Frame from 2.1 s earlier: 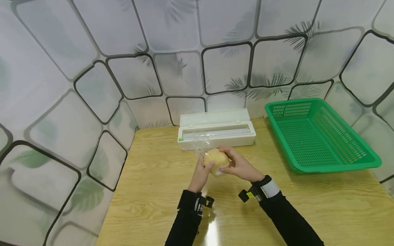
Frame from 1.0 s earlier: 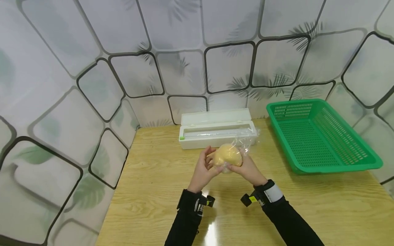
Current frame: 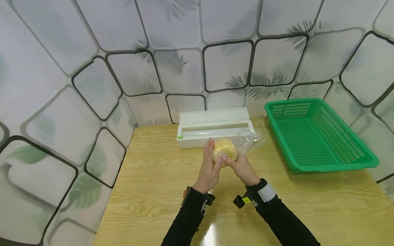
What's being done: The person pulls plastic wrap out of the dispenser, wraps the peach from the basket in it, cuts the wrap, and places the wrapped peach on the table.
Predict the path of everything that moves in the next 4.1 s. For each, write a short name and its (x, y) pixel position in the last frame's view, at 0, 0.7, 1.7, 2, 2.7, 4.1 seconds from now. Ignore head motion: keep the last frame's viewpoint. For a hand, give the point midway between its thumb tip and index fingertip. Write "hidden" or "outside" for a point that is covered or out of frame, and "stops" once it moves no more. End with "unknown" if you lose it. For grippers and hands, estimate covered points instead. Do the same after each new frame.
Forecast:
yellow-pink peach: (225, 151) (223, 154) (224, 153) (223, 156) (220, 158) (205, 161)
sheet of clear plastic wrap: (241, 144) (240, 146) (240, 145) (240, 148) (239, 154) (225, 155)
left hand: (217, 148) (217, 150) (212, 151) (213, 156) (209, 153) (203, 160)
right hand: (221, 151) (220, 153) (224, 154) (223, 156) (231, 151) (240, 158)

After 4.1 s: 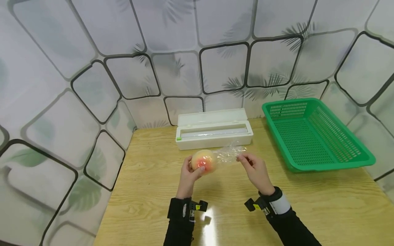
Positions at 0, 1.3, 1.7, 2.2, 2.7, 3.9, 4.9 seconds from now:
yellow-pink peach: (204, 162) (200, 163) (201, 164) (200, 162) (202, 163) (219, 162) (217, 163)
sheet of clear plastic wrap: (223, 156) (222, 157) (220, 158) (219, 155) (221, 158) (226, 160) (218, 163)
left hand: (201, 160) (198, 162) (198, 162) (197, 160) (199, 160) (216, 159) (215, 161)
right hand: (238, 158) (245, 147) (236, 152) (239, 144) (235, 151) (229, 157) (226, 156)

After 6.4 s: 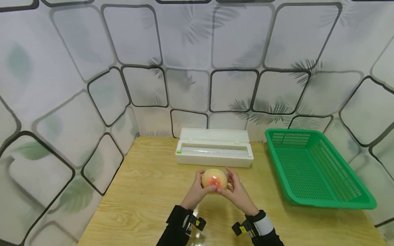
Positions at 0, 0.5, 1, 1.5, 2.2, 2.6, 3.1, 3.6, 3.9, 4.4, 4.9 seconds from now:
yellow-pink peach: (214, 181) (214, 182) (214, 183) (215, 184) (215, 183) (217, 183) (219, 185) (220, 189) stops
sheet of clear plastic wrap: (215, 180) (215, 181) (215, 182) (215, 183) (216, 182) (218, 183) (220, 185) (220, 189) stops
left hand: (213, 178) (213, 179) (213, 179) (213, 180) (213, 179) (216, 180) (218, 183) (218, 187) stops
right hand: (222, 177) (221, 178) (221, 179) (222, 179) (222, 179) (223, 178) (223, 179) (219, 184) stops

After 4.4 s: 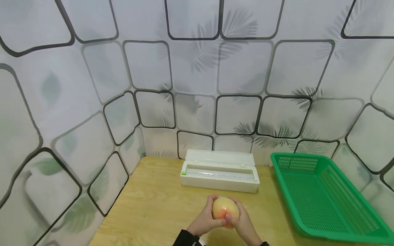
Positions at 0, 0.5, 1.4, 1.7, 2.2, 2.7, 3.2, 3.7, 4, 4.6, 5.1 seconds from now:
yellow-pink peach: (225, 211) (226, 212) (227, 213) (228, 211) (227, 210) (225, 209) (226, 211) (226, 209) (229, 203) (227, 203) (225, 210)
sheet of clear plastic wrap: (226, 210) (226, 212) (227, 212) (228, 211) (227, 209) (226, 208) (226, 210) (227, 208) (230, 202) (227, 202) (226, 209)
left hand: (224, 209) (224, 211) (225, 211) (227, 209) (227, 207) (225, 206) (227, 208) (227, 205) (225, 202) stops
right hand: (226, 206) (226, 206) (225, 207) (227, 206) (228, 205) (228, 201) (227, 203) (227, 202) (231, 197) (233, 193) (231, 196)

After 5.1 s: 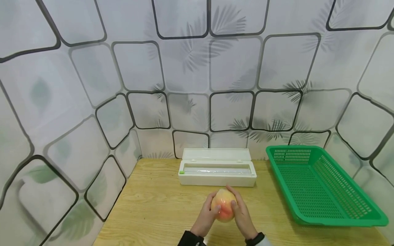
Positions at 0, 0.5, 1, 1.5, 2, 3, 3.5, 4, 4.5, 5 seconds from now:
left hand: (222, 196) (217, 195) (222, 200) (220, 197) (221, 197) (221, 201) (215, 195) (213, 197) (213, 206) (213, 210)
right hand: (229, 191) (231, 193) (231, 190) (227, 192) (225, 194) (226, 196) (225, 202) (230, 200) (228, 205) (232, 212)

